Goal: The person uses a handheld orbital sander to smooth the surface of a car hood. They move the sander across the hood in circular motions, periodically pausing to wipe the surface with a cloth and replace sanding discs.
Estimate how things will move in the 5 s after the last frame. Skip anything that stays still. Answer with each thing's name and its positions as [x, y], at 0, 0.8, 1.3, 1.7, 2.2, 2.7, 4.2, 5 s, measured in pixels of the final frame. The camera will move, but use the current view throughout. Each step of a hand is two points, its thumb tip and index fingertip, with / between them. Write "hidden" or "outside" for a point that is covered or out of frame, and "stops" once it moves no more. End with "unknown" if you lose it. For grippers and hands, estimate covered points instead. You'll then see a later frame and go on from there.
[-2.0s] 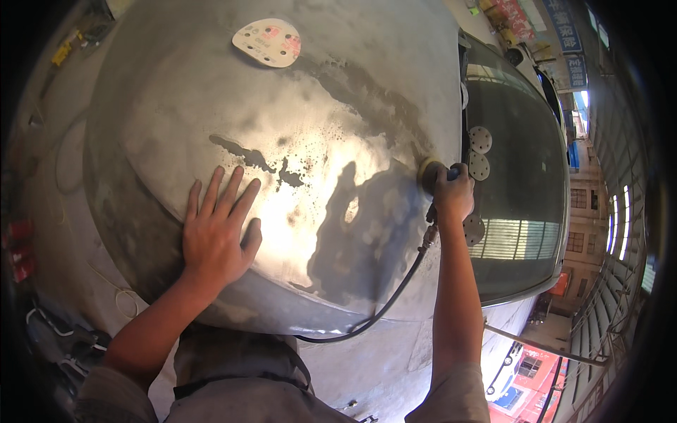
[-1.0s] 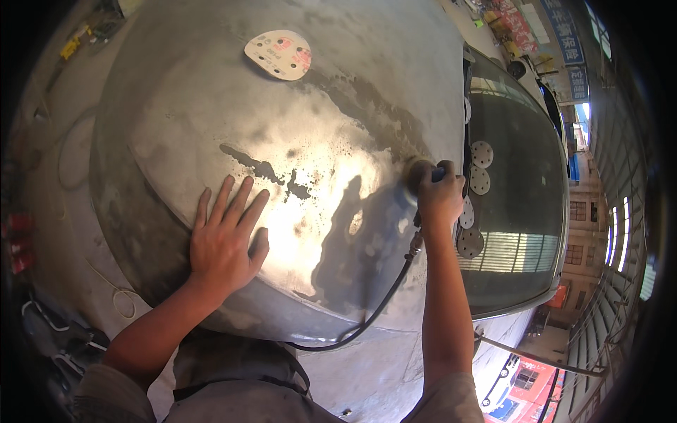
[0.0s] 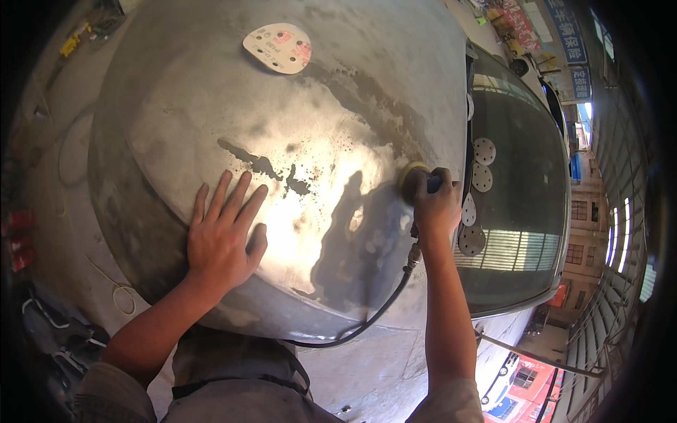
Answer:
orbital sander with air hose: [419, 184] [430, 172] [417, 174] [369, 201] [415, 205] [399, 215] [400, 217] [381, 235]
left hand: [256, 228]/[261, 188] [258, 228]/[263, 188] [256, 228]/[262, 189] [256, 225]/[261, 186] [323, 155]/[324, 113] [301, 255]/[304, 210] [363, 70]/[351, 36] [284, 251]/[271, 198]
right hand: [425, 174]/[439, 173] [432, 165]/[444, 165] [427, 161]/[439, 161] [373, 196]/[389, 188] [420, 200]/[433, 194] [401, 211]/[415, 202] [398, 220]/[416, 208] [380, 234]/[398, 222]

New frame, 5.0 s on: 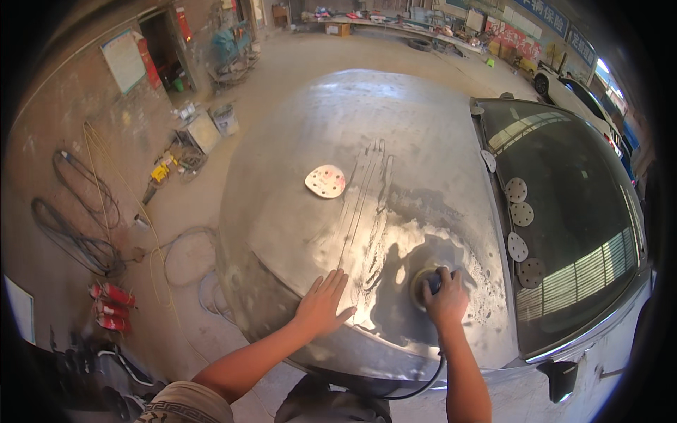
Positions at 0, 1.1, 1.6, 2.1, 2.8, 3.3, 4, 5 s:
orbital sander with air hose: [427, 287] [437, 287] [453, 292] [427, 323] [414, 317] [409, 318] [412, 312] [383, 309]
left hand: [355, 308]/[343, 274] [323, 342]/[318, 314] [317, 339]/[312, 312] [315, 337]/[311, 309] unknown
right hand: [426, 286]/[439, 273] [437, 283]/[448, 274] [449, 290]/[460, 284] [428, 316]/[440, 308] [414, 314]/[425, 304] [408, 314]/[419, 305] [409, 315]/[420, 307] [382, 304]/[392, 294]

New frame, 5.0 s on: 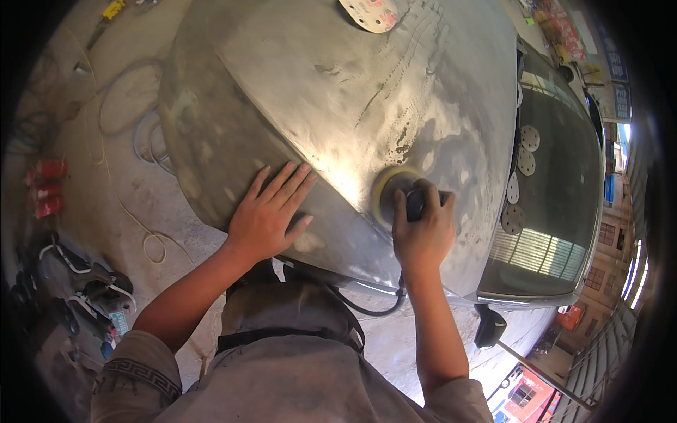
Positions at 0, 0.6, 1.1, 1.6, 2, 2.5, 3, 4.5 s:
orbital sander with air hose: [401, 198] [396, 200] [395, 194] [391, 194] [393, 190] [407, 199] [442, 173] [417, 194]
right hand: [403, 191]/[419, 182] [399, 194]/[414, 185] [393, 192]/[410, 181] [389, 190]/[405, 180] [390, 189]/[407, 177] [387, 205]/[402, 189] [405, 191]/[421, 181] [394, 191]/[410, 184]

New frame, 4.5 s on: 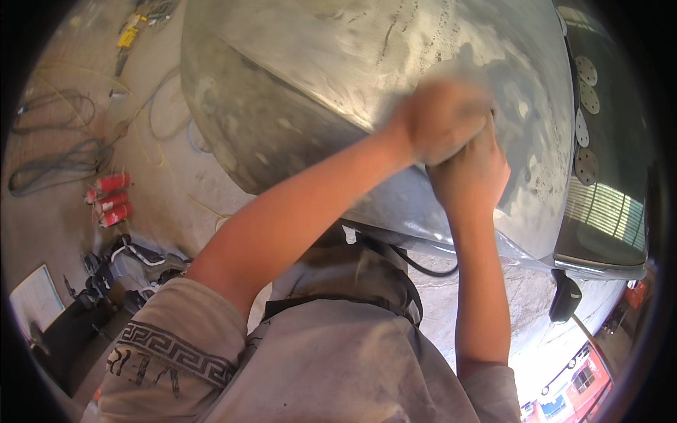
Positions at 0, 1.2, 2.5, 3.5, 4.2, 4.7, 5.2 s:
orbital sander with air hose: [465, 129] [459, 128] [467, 108] [464, 90] [504, 95] [501, 112] [482, 159]
left hand: [474, 109]/[489, 108] [468, 110]/[482, 113] [474, 94]/[489, 95] [473, 89]/[487, 96] [506, 96]/[514, 101] [510, 107]/[519, 113] [508, 148]/[517, 150]
right hand: [439, 129]/[456, 120] [443, 138]/[454, 134] [442, 122]/[457, 106] [446, 124]/[456, 119] [479, 121]/[489, 114] [481, 130]/[495, 114] [479, 169]/[487, 163]

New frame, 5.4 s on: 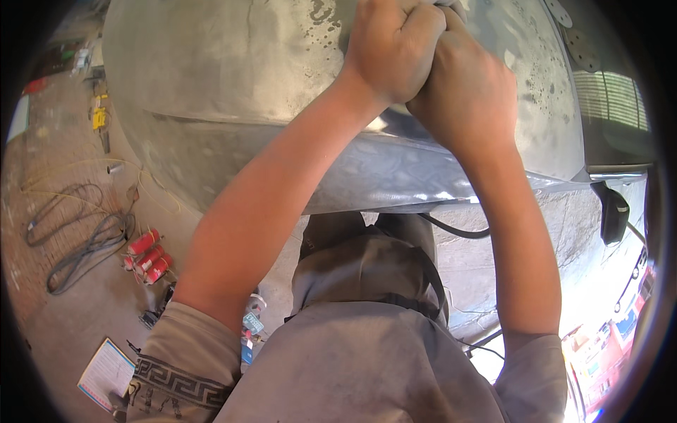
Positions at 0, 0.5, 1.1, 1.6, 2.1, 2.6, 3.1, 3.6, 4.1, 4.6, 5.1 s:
orbital sander with air hose: [434, 21] [434, 66] [449, 33] [459, 12] [467, 24] [467, 33] [471, 36] [457, 36] [455, 35] [463, 49] [475, 59]
left hand: [440, 21]/[461, 25] [451, 38]/[459, 45] outside [455, 3]/[469, 6] [486, 15]/[484, 26] [489, 17]/[489, 26] [488, 19]/[486, 26] [470, 12]/[472, 23] [464, 10]/[470, 20] [489, 21]/[491, 31] [504, 36]/[502, 43]
right hand: [424, 75]/[427, 59] [426, 87]/[436, 78] [441, 35]/[451, 12] [448, 53]/[447, 22] [444, 68]/[449, 58] [451, 70]/[450, 54] [457, 78]/[452, 56] [439, 79]/[436, 59] [436, 73]/[439, 59] [445, 84]/[449, 66] [460, 88]/[461, 67]

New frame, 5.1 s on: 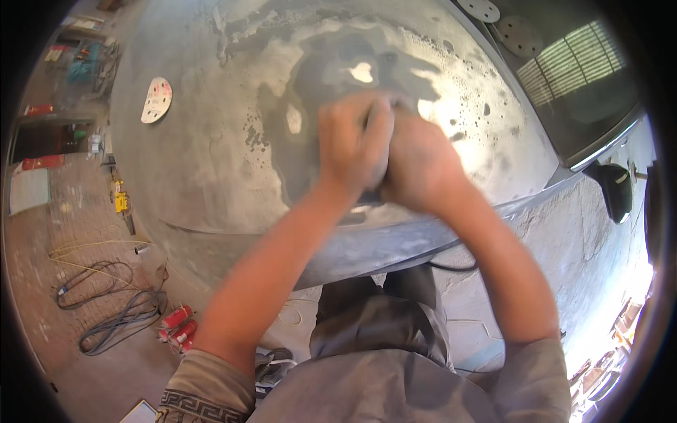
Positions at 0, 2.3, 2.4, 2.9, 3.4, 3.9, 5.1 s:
orbital sander with air hose: [381, 127] [392, 126] [403, 95] [390, 98] hidden hidden [394, 140]
left hand: [387, 97]/[398, 99] [405, 86]/[422, 87] [412, 66]/[423, 73] [394, 67]/[412, 71] [399, 53]/[411, 61] [387, 43]/[394, 55] [320, 115]/[320, 97]
right hand: [383, 156]/[379, 135] [398, 153]/[398, 133] [402, 126]/[405, 107] [387, 125]/[388, 109] [382, 111]/[386, 84] [380, 109]/[382, 82] [389, 137]/[405, 109]

